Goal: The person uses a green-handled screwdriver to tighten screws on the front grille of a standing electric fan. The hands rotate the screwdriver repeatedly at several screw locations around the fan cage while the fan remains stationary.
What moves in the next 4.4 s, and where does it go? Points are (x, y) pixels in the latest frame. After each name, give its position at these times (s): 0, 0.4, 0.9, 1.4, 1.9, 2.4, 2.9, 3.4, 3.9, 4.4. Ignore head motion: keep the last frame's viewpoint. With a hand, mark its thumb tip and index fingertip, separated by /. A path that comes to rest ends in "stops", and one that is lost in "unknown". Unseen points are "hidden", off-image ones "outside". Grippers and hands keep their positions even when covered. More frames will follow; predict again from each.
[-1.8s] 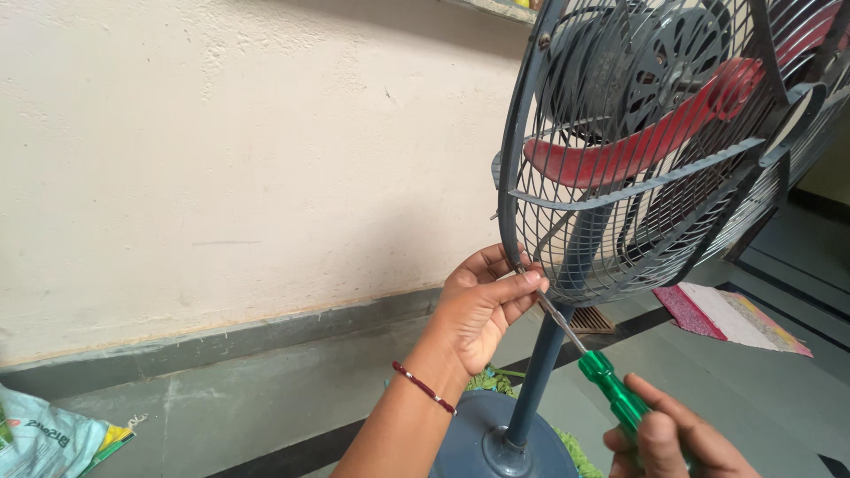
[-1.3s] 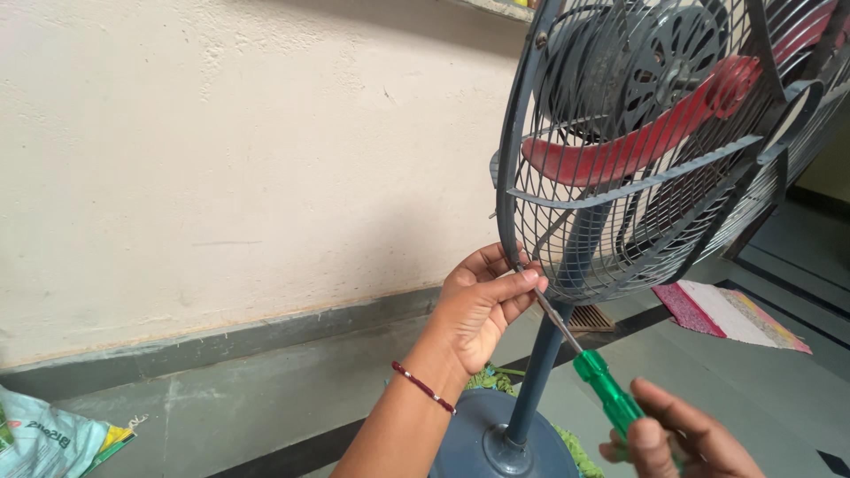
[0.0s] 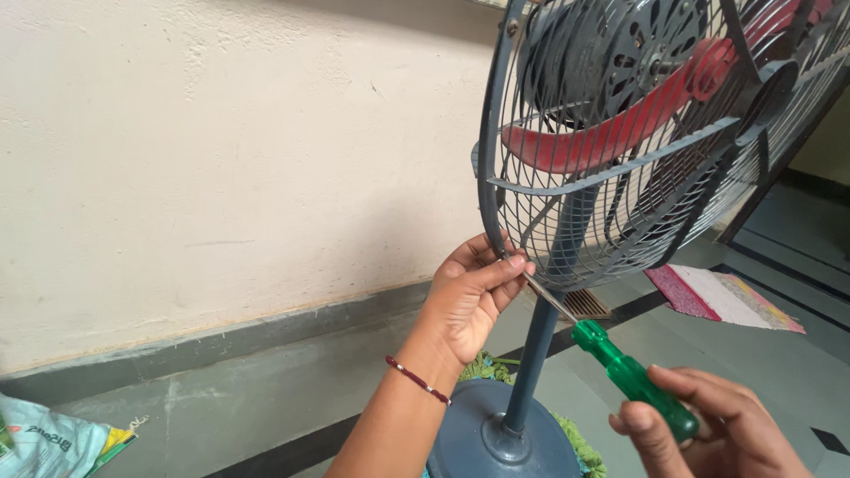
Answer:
green-handled screwdriver: (596, 343) (591, 345) (611, 351) (640, 336) (642, 300) (639, 349) (641, 362) stops
left hand: (517, 262)/(505, 241) (515, 263)/(505, 243) (519, 273)/(510, 249) (483, 244)/(509, 238) (483, 249)/(502, 245) (484, 252)/(503, 248) stops
right hand: (640, 393)/(657, 377) (628, 400)/(650, 371) (643, 402)/(661, 379) (718, 357)/(764, 338) (735, 296)/(777, 271) (689, 395)/(740, 388) (679, 397)/(729, 398) (677, 397)/(724, 403) (676, 400)/(723, 409) (679, 399)/(713, 403)

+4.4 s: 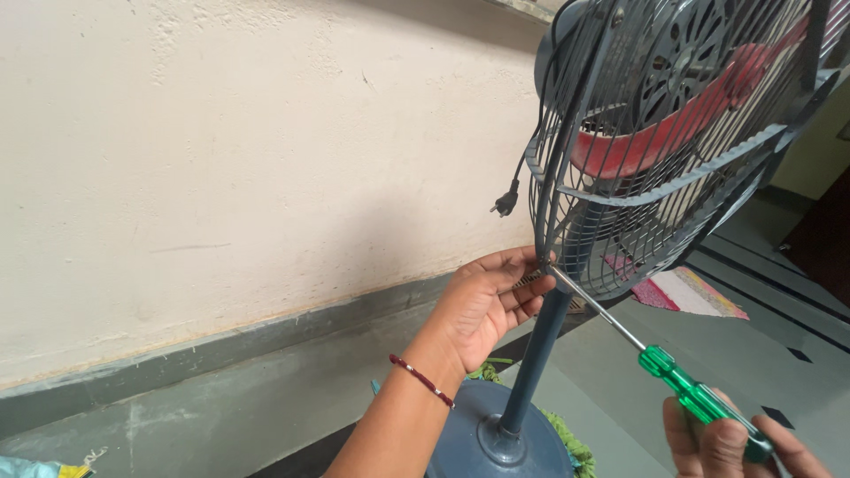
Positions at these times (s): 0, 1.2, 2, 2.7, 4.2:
green-handled screwdriver: (661, 366) (642, 359) (644, 358) (644, 352) (642, 372)
left hand: (523, 264)/(543, 255) (566, 277)/(545, 253) (564, 277)/(546, 253) (561, 277)/(546, 251) (565, 285)/(547, 254)
right hand: (714, 406)/(743, 408) (727, 407)/(736, 390) (755, 417)/(744, 411) (739, 418)/(733, 402) (693, 447)/(726, 426)

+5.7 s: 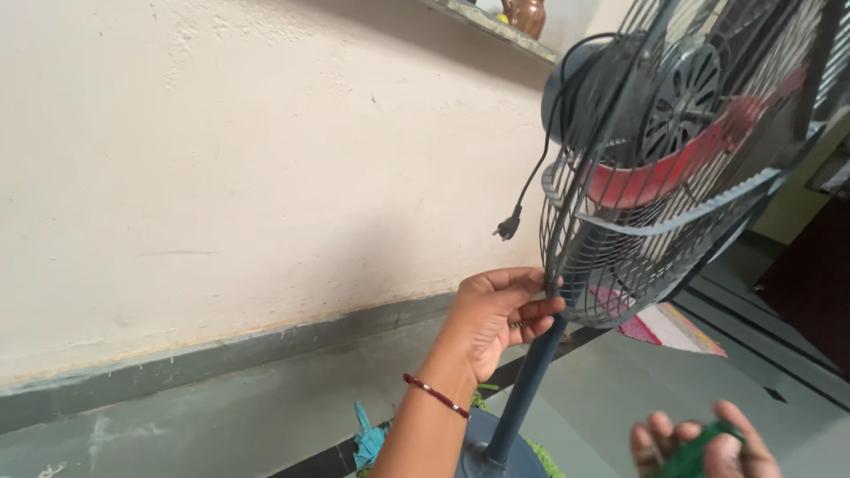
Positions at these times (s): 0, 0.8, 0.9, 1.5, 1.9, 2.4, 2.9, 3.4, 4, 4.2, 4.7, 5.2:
green-handled screwdriver: (695, 454) (577, 350) (571, 345) (573, 344) (571, 343) (569, 343) (569, 343) (566, 346) (565, 347) (565, 347) (546, 398) (617, 393)
left hand: (539, 276)/(548, 279) (530, 273)/(539, 279) (530, 278)/(539, 282) (532, 283)/(543, 273) (532, 271)/(533, 283) (529, 284)/(531, 278) (524, 271)/(529, 275) (528, 283)/(526, 290) (527, 279)/(535, 281) (524, 281)/(530, 276) (537, 285)/(518, 257) (527, 288)/(523, 258)
right hand: (728, 429)/(725, 409) (554, 302)/(558, 298) (551, 294)/(553, 289) (550, 293)/(554, 291) (548, 292)/(551, 291) (544, 293)/(548, 292) (549, 292)/(548, 294) (546, 293)/(545, 296) (548, 292)/(546, 296) (546, 292)/(545, 294) (571, 319)/(568, 326) (706, 383)/(691, 371)

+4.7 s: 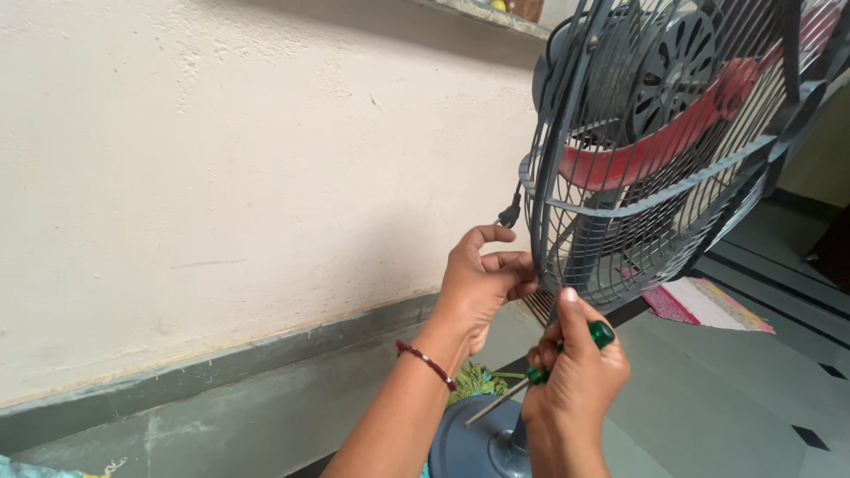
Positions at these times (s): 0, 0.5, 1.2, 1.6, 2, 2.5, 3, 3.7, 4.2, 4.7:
green-handled screwdriver: (546, 372) (615, 364) (704, 359) (691, 352) (681, 352) (683, 347) (668, 355) (677, 354) (678, 344) (676, 334)
left hand: (532, 262)/(513, 236) (522, 265)/(517, 237) (534, 269)/(518, 244) (525, 271)/(504, 250) (526, 272)/(505, 249) (528, 266)/(512, 247) (530, 277)/(518, 254) (525, 274)/(526, 251) (528, 268)/(527, 246) (543, 269)/(539, 251)
right hand: (567, 294)/(566, 301) (704, 349)/(690, 338) (820, 375)/(805, 384) (774, 360)/(784, 370) (761, 359)/(763, 368) (757, 354)/(763, 364) (741, 363)/(735, 378) (771, 395)/(742, 377) (713, 390)/(737, 366) (778, 369)/(742, 341)

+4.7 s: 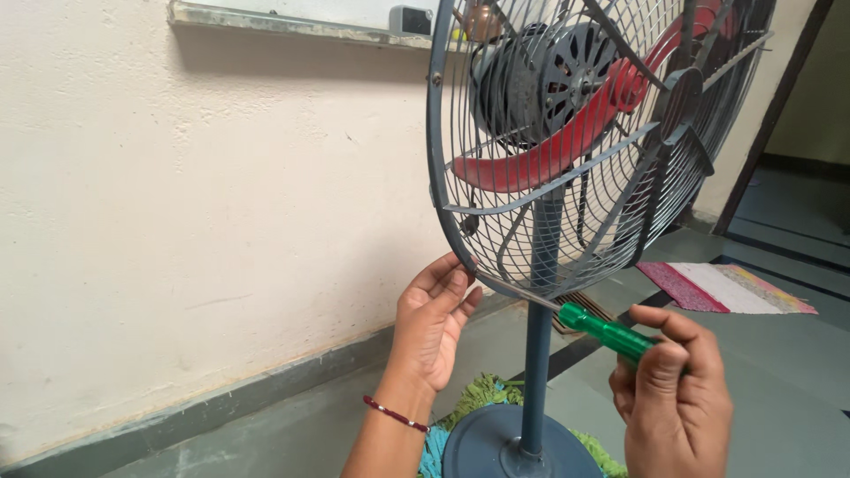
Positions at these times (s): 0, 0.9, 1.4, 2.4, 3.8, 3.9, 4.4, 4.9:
green-handled screwdriver: (578, 319) (570, 327) (566, 332) (572, 336) (527, 321) (524, 320) (557, 336) (562, 348)
left hand: (460, 274)/(461, 258) (489, 282)/(454, 251) (488, 284)/(454, 250) (402, 266)/(454, 238) (401, 279)/(436, 264) (401, 276)/(438, 264) (413, 280)/(449, 262) (415, 277)/(451, 256)
right hand: (658, 339)/(639, 319) (628, 364)/(640, 341) (643, 352)/(635, 346) (622, 378)/(650, 353) unknown

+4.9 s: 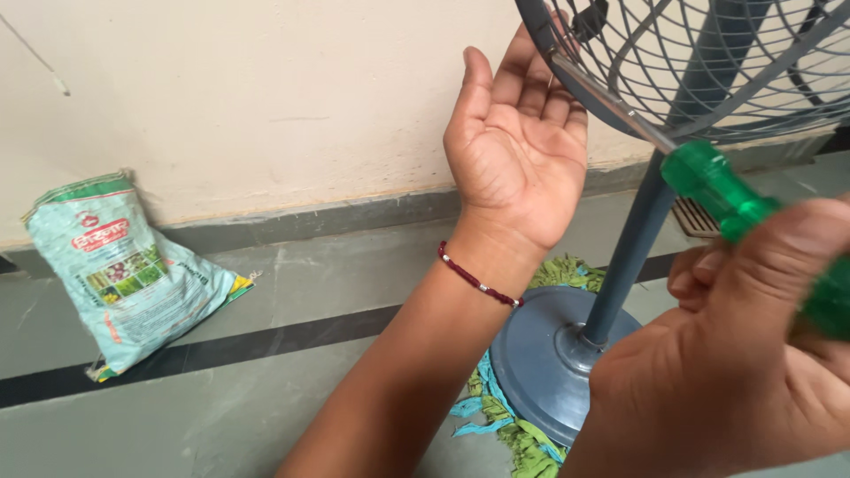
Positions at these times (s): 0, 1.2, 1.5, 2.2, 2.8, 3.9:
green-handled screwdriver: (700, 177) (708, 157) (725, 159) (721, 168) (723, 202) (709, 185)
left hand: (469, 55)/(538, 27) (463, 46)/(534, 19) (464, 38)/(537, 12) (475, 30)/(547, 5) (467, 30)/(541, 7) (479, 48)/(541, 34)
right hand: (777, 225)/(712, 254) (840, 206)/outside (845, 220)/outside (826, 241)/outside outside (791, 263)/outside

